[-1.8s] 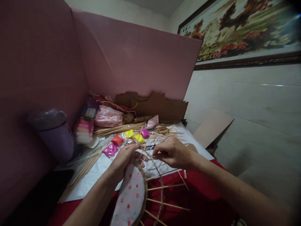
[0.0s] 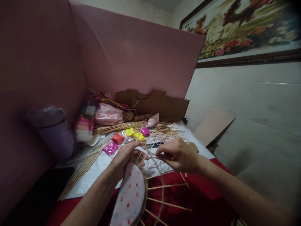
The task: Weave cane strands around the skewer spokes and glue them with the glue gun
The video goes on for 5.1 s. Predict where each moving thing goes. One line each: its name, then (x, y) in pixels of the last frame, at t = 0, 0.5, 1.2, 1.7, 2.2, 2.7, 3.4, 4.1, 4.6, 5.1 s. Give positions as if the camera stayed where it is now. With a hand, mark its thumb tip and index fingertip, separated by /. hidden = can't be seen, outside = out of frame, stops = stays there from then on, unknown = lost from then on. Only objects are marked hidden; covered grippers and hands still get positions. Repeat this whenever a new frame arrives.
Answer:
thin pale cane strand: (153, 157) (154, 157) (154, 155) (153, 155) (153, 155) (155, 153) (154, 146) (154, 137) (152, 134) (153, 139)
left hand: (141, 142)/(144, 144) (145, 147)/(147, 147) (145, 148)/(149, 151) (145, 148)/(149, 151) (145, 148)/(149, 151) (146, 149)/(148, 149) stops
right hand: (162, 156)/(159, 158) (164, 156)/(160, 159) (166, 156)/(159, 158) (166, 156)/(156, 158) (165, 156)/(156, 158) (165, 154)/(158, 155) (164, 147)/(158, 147) (159, 133)/(158, 134) (157, 127)/(156, 129) (160, 136)/(157, 137)

